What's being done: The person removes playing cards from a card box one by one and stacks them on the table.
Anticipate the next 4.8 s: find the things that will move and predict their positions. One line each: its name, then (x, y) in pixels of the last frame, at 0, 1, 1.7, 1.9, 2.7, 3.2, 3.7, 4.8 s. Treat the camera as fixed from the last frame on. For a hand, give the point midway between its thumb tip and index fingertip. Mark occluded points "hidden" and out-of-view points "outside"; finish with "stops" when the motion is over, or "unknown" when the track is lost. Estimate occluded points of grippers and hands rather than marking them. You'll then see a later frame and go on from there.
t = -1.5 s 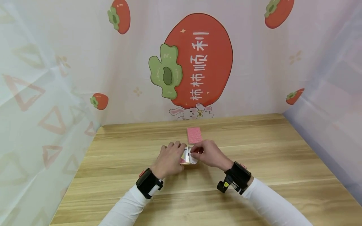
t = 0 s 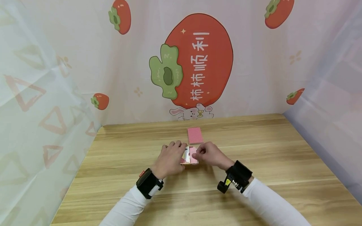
pink-backed playing card: (193, 156) (195, 155) (195, 155) (196, 155) (200, 153) (200, 143) (199, 135) (193, 133)
right hand: (192, 158) (198, 152) (192, 161) (194, 161) (201, 159) (200, 149) (198, 141) (189, 138)

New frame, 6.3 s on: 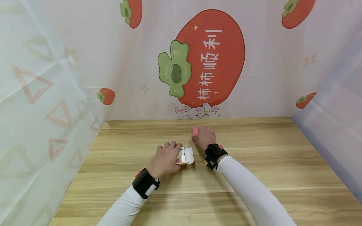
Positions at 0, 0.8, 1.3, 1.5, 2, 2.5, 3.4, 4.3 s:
open playing card box: (182, 156) (182, 156) (183, 156) (183, 157) (183, 157) (185, 156) (193, 156) (192, 156)
left hand: (177, 157) (177, 158) (178, 158) (177, 158) (178, 158) (180, 157) (189, 158) (189, 158)
right hand: (194, 138) (193, 138) (193, 138) (194, 136) (195, 134) (197, 133) (195, 158) (196, 158)

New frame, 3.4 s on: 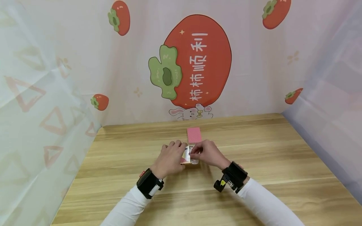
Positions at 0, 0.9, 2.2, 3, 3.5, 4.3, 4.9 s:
open playing card box: (186, 155) (186, 155) (184, 154) (183, 155) (183, 154) (181, 155) (178, 155)
pink-backed playing card: hidden (192, 154) (195, 153) (194, 154) (200, 153) (201, 135) (198, 131)
left hand: (182, 157) (182, 157) (181, 156) (180, 157) (179, 156) (177, 157) (173, 156)
right hand: (188, 157) (189, 157) (195, 152) (193, 161) (200, 158) (200, 143) (195, 135)

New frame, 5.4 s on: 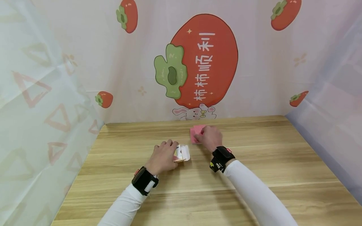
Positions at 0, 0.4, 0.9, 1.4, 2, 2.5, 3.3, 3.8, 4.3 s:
open playing card box: (179, 154) (179, 156) (178, 156) (177, 156) (177, 155) (178, 156) (181, 155) (187, 154) (190, 154)
left hand: (174, 155) (174, 157) (173, 157) (173, 157) (173, 157) (173, 157) (177, 155) (183, 156) (187, 156)
right hand: (196, 138) (193, 137) (192, 135) (191, 135) (191, 136) (191, 137) (198, 135) (198, 150) (193, 154)

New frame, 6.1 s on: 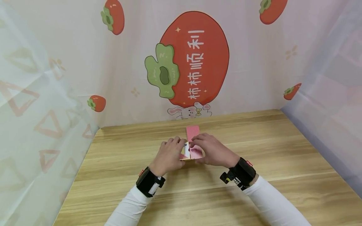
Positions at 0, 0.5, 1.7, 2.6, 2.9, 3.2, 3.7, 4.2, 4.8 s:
open playing card box: (185, 151) (186, 152) (183, 154) (189, 166) stops
pink-backed playing card: (196, 152) (197, 153) (200, 140) (192, 130) (191, 131) stops
left hand: (183, 153) (183, 154) (178, 156) (184, 168) stops
right hand: (191, 156) (193, 157) (200, 146) (189, 134) stops

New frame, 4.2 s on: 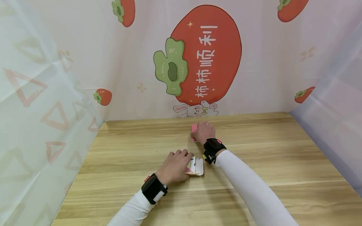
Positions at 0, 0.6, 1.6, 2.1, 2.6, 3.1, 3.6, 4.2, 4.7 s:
left hand: (187, 168) (187, 167) (188, 167) (188, 166) (188, 162) (190, 161) stops
right hand: (193, 132) (193, 133) (194, 134) (198, 134) (199, 157) (200, 166) (199, 164) (199, 164) (207, 163)

